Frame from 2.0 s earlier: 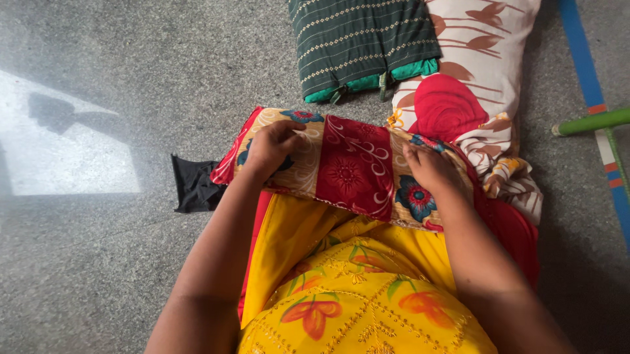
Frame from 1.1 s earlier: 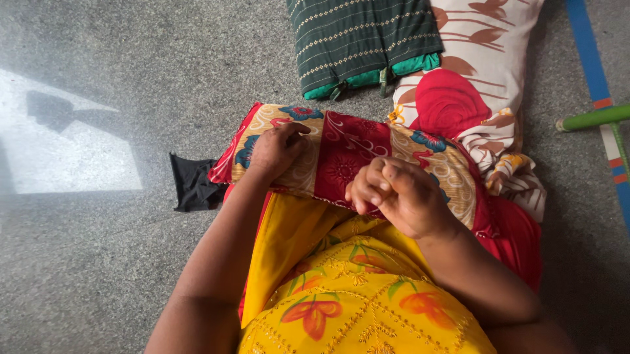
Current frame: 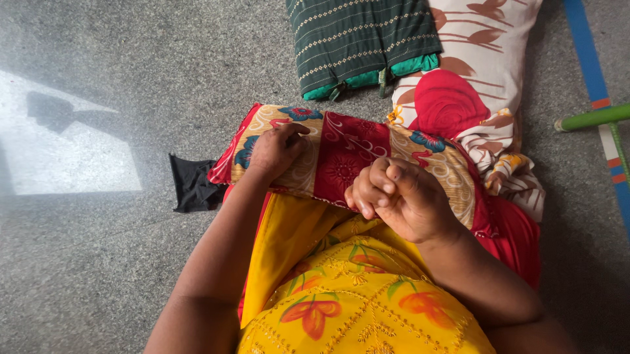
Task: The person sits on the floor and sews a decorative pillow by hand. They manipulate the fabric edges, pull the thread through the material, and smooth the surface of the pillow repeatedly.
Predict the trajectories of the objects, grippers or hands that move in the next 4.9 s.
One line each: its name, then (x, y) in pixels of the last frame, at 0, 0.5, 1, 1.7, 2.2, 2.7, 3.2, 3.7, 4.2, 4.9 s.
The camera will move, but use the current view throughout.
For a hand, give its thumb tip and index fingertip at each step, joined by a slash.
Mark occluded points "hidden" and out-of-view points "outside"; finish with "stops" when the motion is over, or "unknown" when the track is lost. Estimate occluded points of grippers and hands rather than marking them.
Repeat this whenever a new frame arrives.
left hand: (305, 141)/(304, 131) (305, 141)/(304, 131) (305, 142)/(305, 131) (305, 141)/(305, 130) (306, 141)/(305, 131) (305, 143)/(305, 132) (344, 169)/(340, 141) (318, 147)/(307, 127) (282, 137)/(269, 124) (352, 171)/(348, 145)
right hand: (398, 167)/(395, 195) (402, 169)/(403, 199) (414, 162)/(408, 196) (423, 159)/(413, 195) (354, 163)/(354, 146) (361, 160)/(360, 142) (354, 174)/(355, 151) (403, 153)/(408, 140) (436, 153)/(445, 143) (380, 163)/(381, 149)

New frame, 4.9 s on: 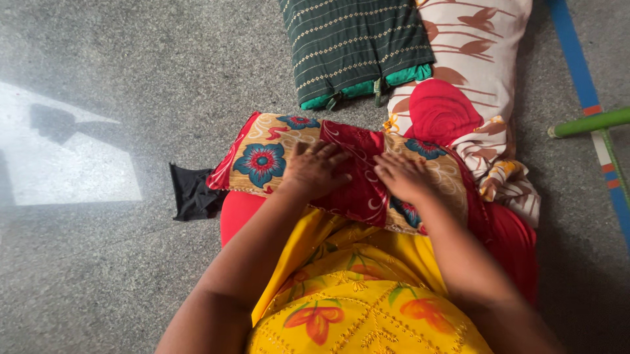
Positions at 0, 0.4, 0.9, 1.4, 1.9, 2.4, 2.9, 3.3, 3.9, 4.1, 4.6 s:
left hand: (350, 177)/(346, 151) (295, 148)/(285, 132) (276, 145)/(264, 131) (344, 173)/(347, 151) (320, 159)/(317, 140) (274, 150)/(264, 135) (308, 164)/(301, 142) (350, 183)/(347, 157) (284, 150)/(278, 135) (255, 146)/(246, 137) (359, 179)/(353, 151)
right hand: (378, 168)/(379, 154) (424, 160)/(429, 147) (430, 158)/(438, 149) (362, 166)/(361, 154) (390, 166)/(393, 151) (433, 165)/(440, 151) (404, 164)/(407, 160) (365, 177)/(363, 161) (426, 162)/(430, 154) (448, 160)/(450, 155) (381, 159)/(385, 140)

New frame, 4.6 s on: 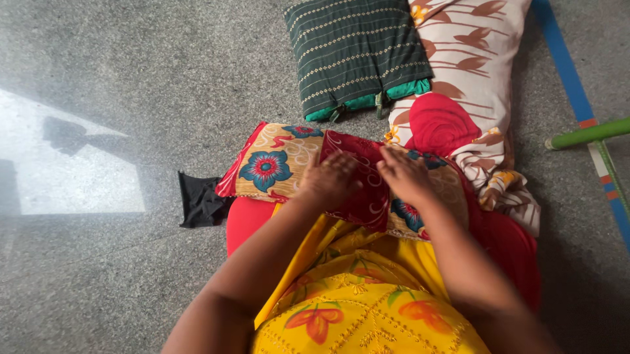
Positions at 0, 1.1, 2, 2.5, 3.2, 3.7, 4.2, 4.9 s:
left hand: (359, 183)/(353, 157) (259, 157)/(250, 145) (348, 183)/(348, 162) (294, 158)/(292, 143) (320, 168)/(317, 149) (338, 171)/(335, 152) (285, 156)/(281, 141) (304, 169)/(298, 149)
right hand: (381, 165)/(385, 147) (448, 176)/(457, 166) (374, 176)/(375, 161) (438, 162)/(439, 159) (409, 173)/(413, 167) (382, 173)/(386, 160) (442, 164)/(442, 160) (434, 169)/(443, 162)

